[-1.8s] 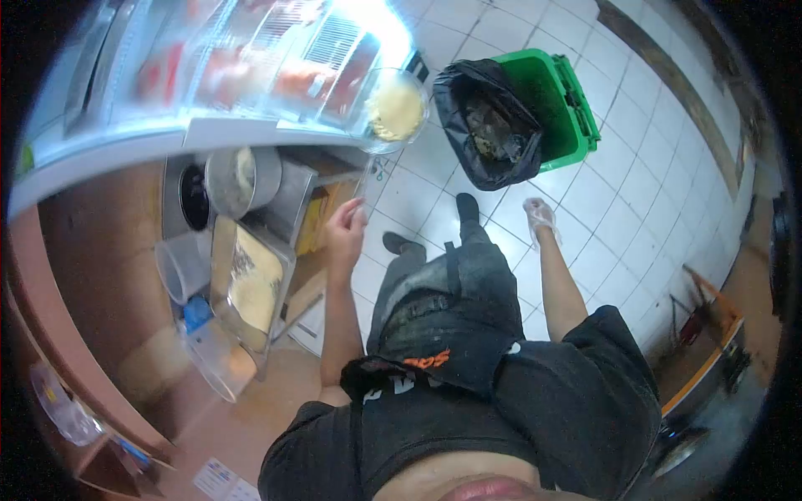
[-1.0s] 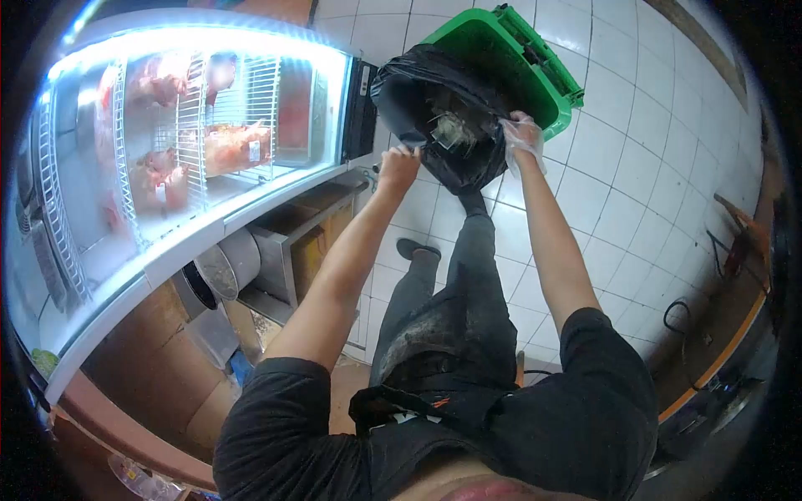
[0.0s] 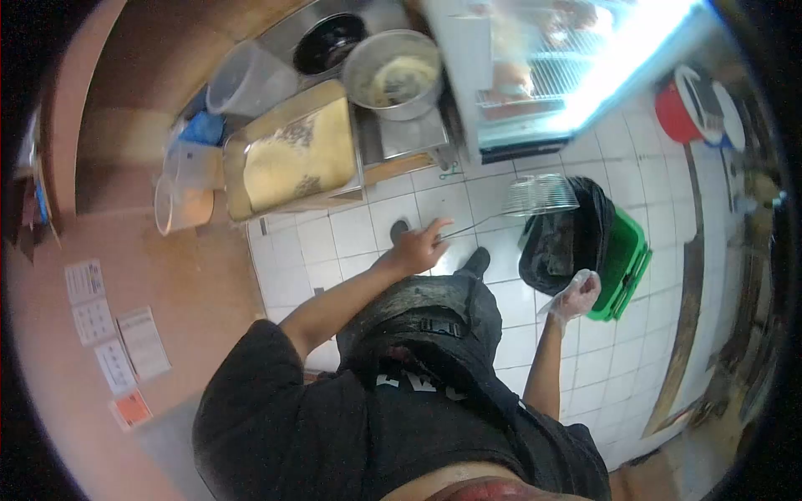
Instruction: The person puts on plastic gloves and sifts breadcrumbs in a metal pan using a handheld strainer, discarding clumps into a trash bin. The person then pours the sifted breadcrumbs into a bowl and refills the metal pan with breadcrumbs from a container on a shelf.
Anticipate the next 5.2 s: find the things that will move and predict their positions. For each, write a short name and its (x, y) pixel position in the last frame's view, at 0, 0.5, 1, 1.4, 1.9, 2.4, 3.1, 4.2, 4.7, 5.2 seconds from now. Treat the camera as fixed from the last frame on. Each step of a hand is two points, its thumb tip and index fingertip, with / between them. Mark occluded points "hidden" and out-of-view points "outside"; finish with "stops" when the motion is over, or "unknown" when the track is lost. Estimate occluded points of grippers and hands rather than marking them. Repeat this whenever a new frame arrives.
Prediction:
wire mesh strainer: (539, 197) (247, 157) (251, 148) (251, 145) (270, 144) (277, 146) (282, 149) (284, 150) (277, 148) (273, 147)
left hand: (444, 244)/(447, 223) (257, 227)/(261, 228) (247, 211)/(254, 215) (249, 209)/(254, 214) (252, 214)/(257, 219) (259, 213)/(265, 221) (264, 216)/(270, 223) (265, 215)/(271, 220) (260, 214)/(266, 220) (254, 215)/(260, 221)
right hand: (581, 272)/(588, 272) (311, 171)/(312, 165) (314, 166)/(314, 160) (330, 182)/(334, 168) (338, 183)/(346, 176) (295, 145)/(302, 131) (351, 184)/(363, 169) (285, 132)/(291, 122) (349, 143)/(356, 134) (341, 153)/(339, 147)

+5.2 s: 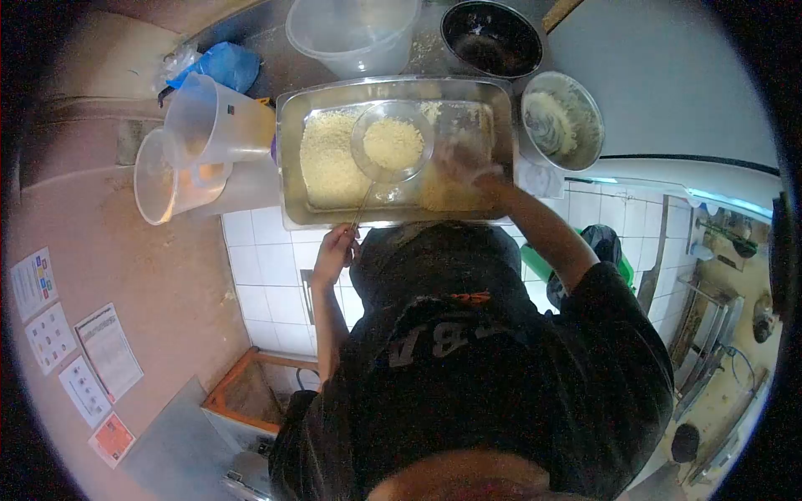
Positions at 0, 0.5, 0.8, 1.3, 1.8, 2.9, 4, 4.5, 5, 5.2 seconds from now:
right hand: (439, 160)/(435, 150) (428, 152)/(414, 147) (419, 202)/(412, 197) (464, 196)/(458, 198) (446, 206)/(445, 197) (474, 160)/(475, 145) (422, 146)/(421, 133) (470, 152)/(465, 134) (446, 171)/(443, 160) (434, 186)/(435, 178)

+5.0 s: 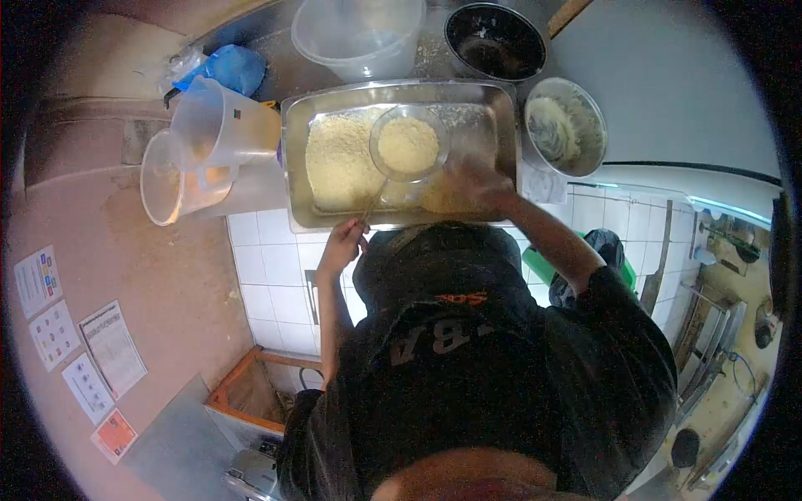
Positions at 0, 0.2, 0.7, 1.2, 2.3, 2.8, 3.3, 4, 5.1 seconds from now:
wire mesh strainer: (409, 143) (408, 143) (409, 143) (407, 144) (411, 144) (413, 144) (414, 152) (432, 159) (430, 155)
left hand: (361, 222)/(366, 231) (362, 221)/(368, 232) (363, 223)/(369, 232) (361, 224)/(365, 233) (363, 222)/(368, 230) (364, 225)/(367, 233) (365, 228)/(365, 230) (375, 230)/(376, 211) (373, 232)/(370, 216)
right hand: (449, 176)/(447, 165) (438, 191)/(438, 183) (466, 201)/(466, 195) (448, 207)/(454, 195) (479, 158)/(478, 146) (435, 203)/(430, 194) (461, 205)/(460, 193) (425, 156)/(427, 150) (477, 180)/(478, 176)

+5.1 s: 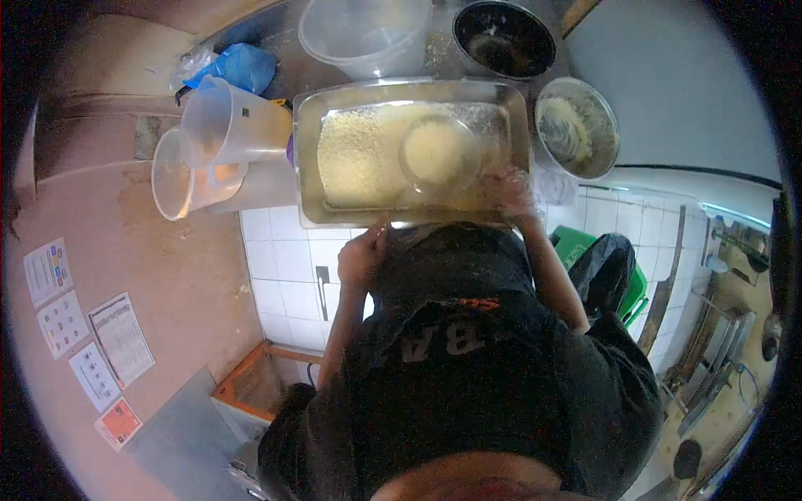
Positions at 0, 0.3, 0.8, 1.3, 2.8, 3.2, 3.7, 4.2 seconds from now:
wire mesh strainer: (440, 154) (432, 151) (418, 143) (416, 138) (525, 168) (643, 279) (611, 304) (608, 305)
left hand: (381, 230)/(379, 214) (379, 234)/(378, 218) (375, 229)/(374, 209) (365, 223)/(368, 204) (461, 280)/(456, 256) (589, 308)/(592, 294) (591, 298)/(595, 293) (591, 296)/(592, 293)
right hand: (488, 180)/(488, 176) (481, 178)/(485, 173) (481, 179)/(482, 181) (488, 172)/(496, 176) (556, 343)/(547, 346) (544, 356)/(538, 355) (525, 387)/(520, 386) (530, 379)/(525, 378)

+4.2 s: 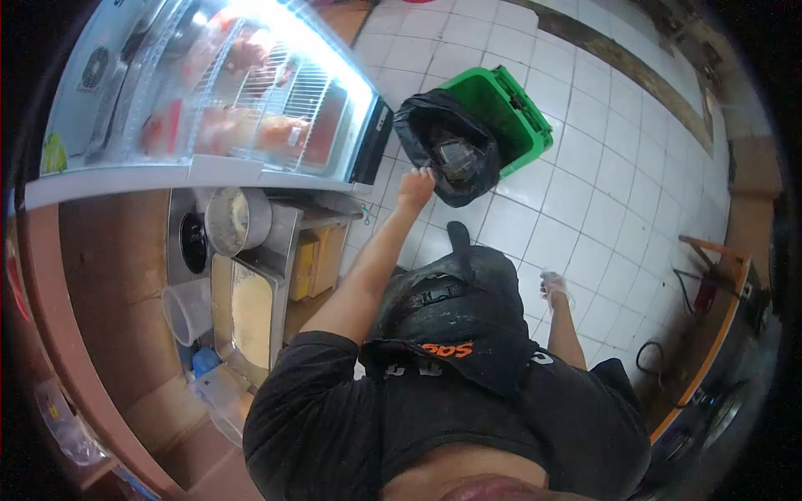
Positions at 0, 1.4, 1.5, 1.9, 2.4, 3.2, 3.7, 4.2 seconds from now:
wire mesh strainer: (451, 153) (322, 249) (237, 323) outside (121, 473) hidden hidden hidden
rectangular metal pan: (246, 316) (246, 316) (246, 316) (246, 316) (246, 316) (249, 333) (211, 380) (210, 424)
left hand: (425, 182)/(423, 179) (329, 357)/(323, 350) (290, 411)/(287, 411) outside (126, 474)/(123, 480) (250, 392)/(248, 387) (254, 468)/(248, 465) (238, 495)/(232, 493)
right hand: (543, 272)/(540, 277) (472, 232)/(477, 235) (454, 235)/(460, 237) (376, 265)/(381, 265) (338, 299)/(349, 293) (263, 278)/(267, 271) (185, 286)/(190, 276) (192, 305)/(196, 295)

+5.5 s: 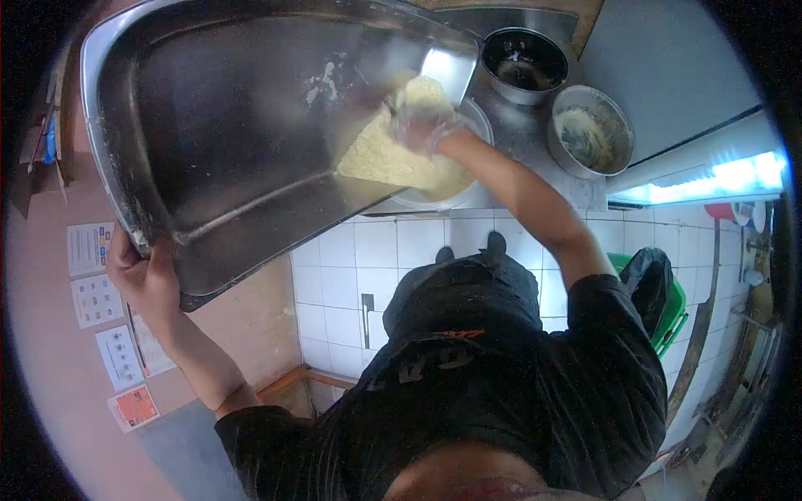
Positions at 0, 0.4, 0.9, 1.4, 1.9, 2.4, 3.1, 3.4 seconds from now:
rectangular metal pan: (269, 144) (262, 138) (262, 141) (265, 157) (186, 205) (333, 190) (450, 185) (459, 184)
clear round plastic tub: (459, 169) (459, 169) (459, 169) (459, 169) (422, 158) (568, 161) hidden hidden
left hand: (159, 230)/(146, 209) (173, 245)/(155, 225) (177, 254)/(172, 251) (185, 267)/(180, 255) (167, 336)/(147, 337) (267, 285)/(260, 276) (353, 220)/(348, 217) (373, 202)/(347, 188)
right hand: (402, 130)/(407, 126) (411, 150)/(410, 145) (427, 156)/(420, 147) (415, 150)/(412, 144) (461, 214)/(467, 196) (601, 245)/(654, 223) unknown

